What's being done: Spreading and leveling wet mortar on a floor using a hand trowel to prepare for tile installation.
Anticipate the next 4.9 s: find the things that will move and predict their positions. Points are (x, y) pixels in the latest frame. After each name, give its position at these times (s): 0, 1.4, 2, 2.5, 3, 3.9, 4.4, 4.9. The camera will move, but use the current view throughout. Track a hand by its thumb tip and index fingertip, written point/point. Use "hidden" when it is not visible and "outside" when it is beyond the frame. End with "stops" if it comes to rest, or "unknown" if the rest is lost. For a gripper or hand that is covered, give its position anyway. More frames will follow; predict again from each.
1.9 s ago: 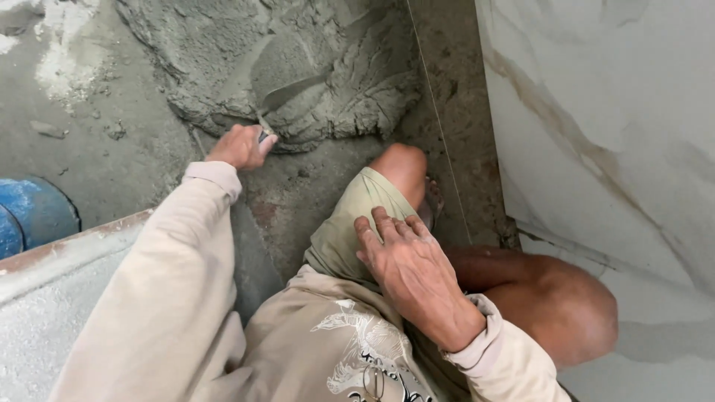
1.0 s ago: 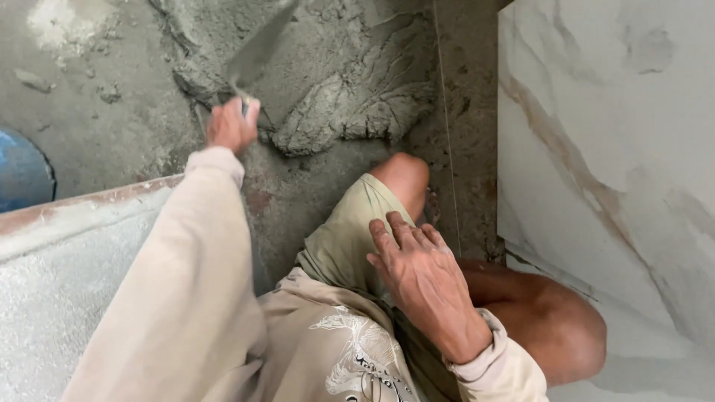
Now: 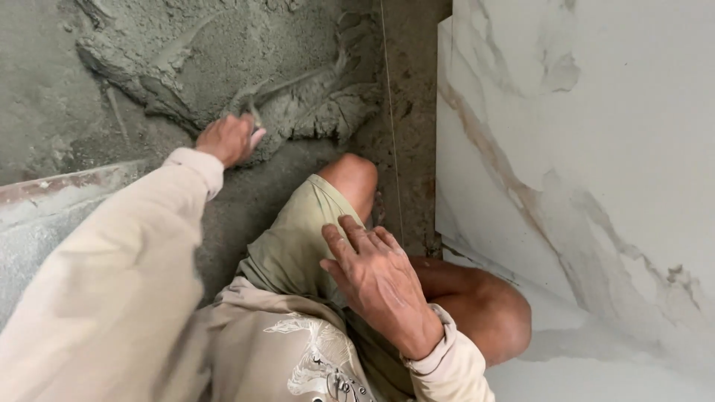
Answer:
pointed steel trowel with black and yellow handle: (277, 92) (245, 102) (230, 152) (284, 147) (188, 167) (155, 141) (124, 89) (91, 67)
left hand: (263, 129)/(250, 127) (260, 138)/(257, 153) (247, 185)/(249, 197) (294, 182)/(296, 197) (219, 185)/(229, 200) (194, 158)/(203, 169) (168, 126)/(168, 135) (134, 96)/(149, 118)
right hand: (326, 260)/(327, 230) (339, 248)/(344, 214) (334, 224)/(336, 191) (344, 223)/(349, 192) (362, 221)/(366, 191) (368, 221)/(372, 189) (365, 223)/(369, 190) (352, 221)/(354, 186)

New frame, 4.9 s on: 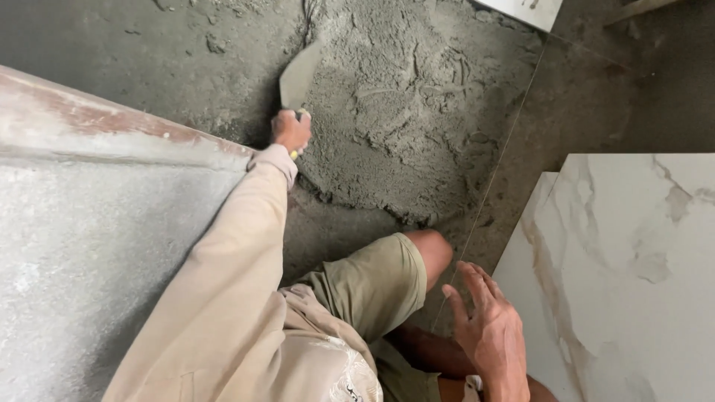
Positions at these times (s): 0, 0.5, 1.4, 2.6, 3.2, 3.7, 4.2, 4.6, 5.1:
pointed steel trowel with black and yellow handle: (296, 85) (299, 81) (340, 172) (406, 113) (421, 103) (427, 118) (382, 138) (375, 179) (436, 191)
left hand: (309, 114)/(307, 133) (305, 113)/(300, 117) (326, 207)/(317, 200) (392, 140)/(384, 131) (422, 123)/(412, 117) (412, 153)/(402, 154) (375, 182)/(363, 181) (393, 223)/(383, 224) (442, 231)/(430, 238)
right hand: (449, 292)/(460, 266) (456, 298)/(467, 273) (464, 301)/(478, 278) (461, 315)/(473, 295) (437, 314)/(450, 290) (444, 324)/(443, 293) (458, 325)/(472, 302) (535, 333)/(560, 315) (523, 327)/(544, 308)

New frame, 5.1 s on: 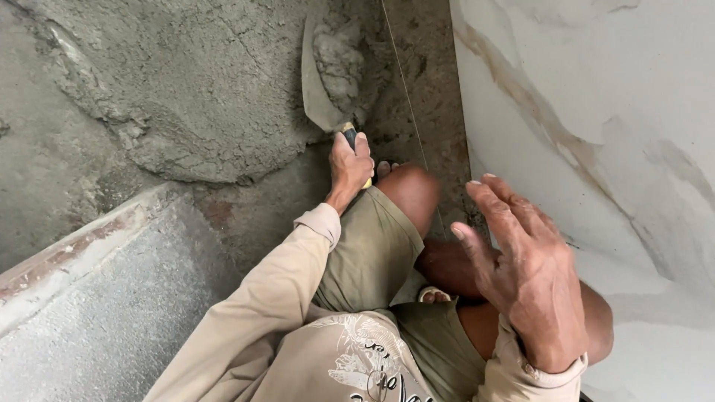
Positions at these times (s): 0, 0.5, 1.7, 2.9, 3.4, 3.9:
pointed steel trowel with black and yellow handle: (321, 95) (308, 115) outside (317, 66) (316, 50) (315, 54)
left hand: (360, 133)/(356, 148) (331, 157)/(328, 169) (259, 53)/(249, 55) (297, 114)/(293, 125) (285, 93)/(279, 98) (295, 98)/(285, 103)
right hand: (460, 227)/(473, 187) (454, 230)/(467, 191) (522, 243)/(544, 206) (526, 239)/(551, 199) (531, 239)/(556, 201) (526, 245)/(551, 205)

